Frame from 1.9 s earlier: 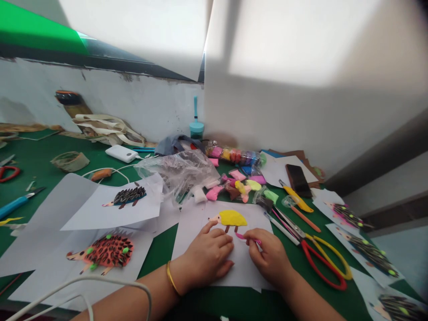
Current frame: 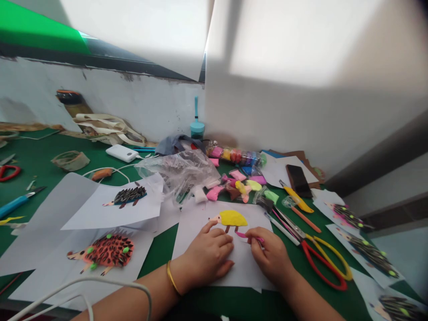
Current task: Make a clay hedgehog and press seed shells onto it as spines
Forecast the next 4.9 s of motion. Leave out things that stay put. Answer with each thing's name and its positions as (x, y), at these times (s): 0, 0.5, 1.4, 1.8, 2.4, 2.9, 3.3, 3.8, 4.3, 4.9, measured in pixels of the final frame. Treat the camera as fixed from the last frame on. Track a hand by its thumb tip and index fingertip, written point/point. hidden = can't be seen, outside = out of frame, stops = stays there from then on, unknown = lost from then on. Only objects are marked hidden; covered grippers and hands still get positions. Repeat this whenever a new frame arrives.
left hand: (233, 265)/(235, 251) (233, 265)/(235, 251) (216, 238)/(221, 235) (219, 241)/(220, 239) (217, 238)/(224, 229) (217, 239)/(223, 233) (217, 239)/(223, 229) (219, 240)/(226, 226) (219, 241)/(226, 230) (223, 244)/(228, 240)

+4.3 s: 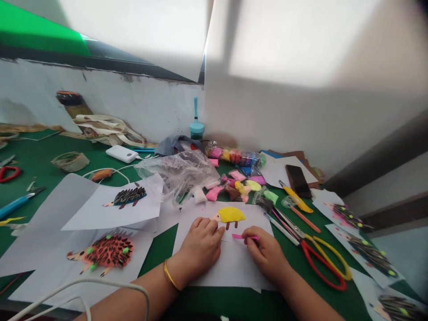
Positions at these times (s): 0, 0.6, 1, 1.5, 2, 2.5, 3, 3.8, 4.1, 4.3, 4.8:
pink plastic sculpting tool: (246, 237) (247, 237) (241, 240) (237, 242) (236, 242) (239, 240) (243, 238) (241, 241) (242, 241) (242, 241) (247, 238)
left hand: (219, 241)/(226, 231) (223, 244)/(227, 240) (217, 241)/(223, 239) stops
right hand: (249, 239)/(243, 240) (249, 239)/(244, 241) (247, 245)/(237, 241) (245, 247)/(233, 243) (245, 248)/(232, 243) (247, 247)/(235, 242) (249, 242)/(239, 239) (247, 244)/(237, 244) (247, 244)/(238, 244) (248, 245)/(238, 243) (252, 242)/(243, 241)

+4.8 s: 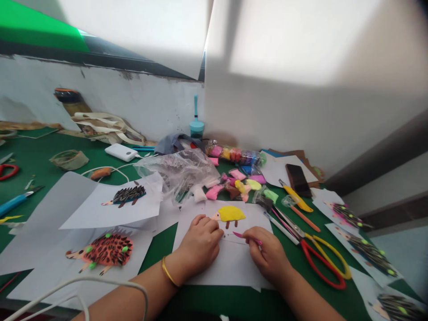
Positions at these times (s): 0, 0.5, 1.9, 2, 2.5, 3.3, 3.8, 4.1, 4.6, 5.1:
pink plastic sculpting tool: (247, 237) (242, 239) (247, 238) (247, 238) (249, 236) (248, 238) (254, 226) (253, 226) (253, 231) (252, 232)
left hand: (215, 241)/(223, 238) (217, 241)/(223, 238) (220, 246)/(229, 237) (223, 248)/(230, 238) (228, 251)/(234, 241) (224, 243)/(231, 238) (217, 229)/(230, 227) (210, 224)/(222, 219) (216, 240)/(229, 233) (221, 244)/(229, 236)
right hand: (252, 241)/(243, 240) (247, 244)/(238, 243) (252, 238)/(244, 240) (252, 237)/(245, 240) (253, 235)/(247, 239) (253, 236)/(246, 239) (259, 226)/(252, 227) (259, 224)/(253, 225) (257, 228)/(251, 230) (256, 230)/(250, 233)

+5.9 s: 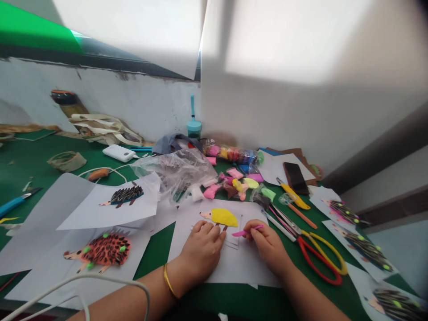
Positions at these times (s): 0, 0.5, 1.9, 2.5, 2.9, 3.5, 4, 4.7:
left hand: (219, 243)/(227, 234) (220, 243)/(227, 235) (220, 245)/(228, 235) (218, 243)/(226, 231) (218, 244)/(225, 232) (218, 245)/(226, 232) (217, 244)/(227, 232) (204, 227)/(210, 230)

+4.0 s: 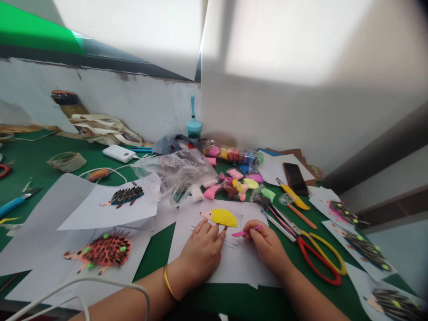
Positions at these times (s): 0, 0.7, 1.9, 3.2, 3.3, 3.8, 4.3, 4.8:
pink plastic sculpting tool: (247, 232) (252, 226) (251, 228) (253, 227) (253, 227) (254, 219) (256, 211) (256, 211)
left hand: (218, 245)/(227, 232) (204, 227)/(211, 231) (210, 231)/(217, 233) (211, 238)/(213, 207) (211, 238)/(211, 207) (212, 238)/(211, 206) (214, 238)/(213, 207) (212, 234)/(212, 207)
right hand: (250, 228)/(244, 232) (255, 225)/(250, 227) (254, 226)/(248, 228) (247, 214)/(247, 215) (253, 213)/(252, 214) (235, 224)/(231, 214) (240, 222)/(231, 215) (240, 225)/(229, 217)

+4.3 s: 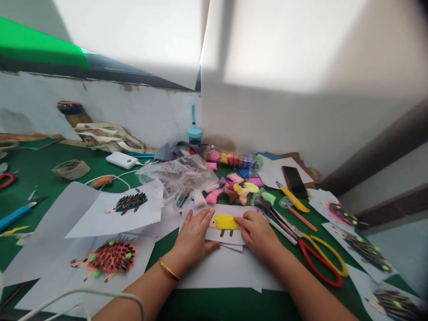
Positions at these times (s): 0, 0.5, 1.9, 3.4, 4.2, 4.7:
left hand: (217, 243)/(216, 212) (216, 238)/(215, 211) (208, 223)/(211, 218) (212, 202)/(214, 206) (219, 218)/(218, 221) (234, 230)/(233, 239)
right hand: (243, 227)/(234, 219) (242, 229)/(231, 221) (231, 234)/(231, 238) (257, 213)/(256, 214) (247, 220)/(242, 216) (232, 234)/(228, 231)

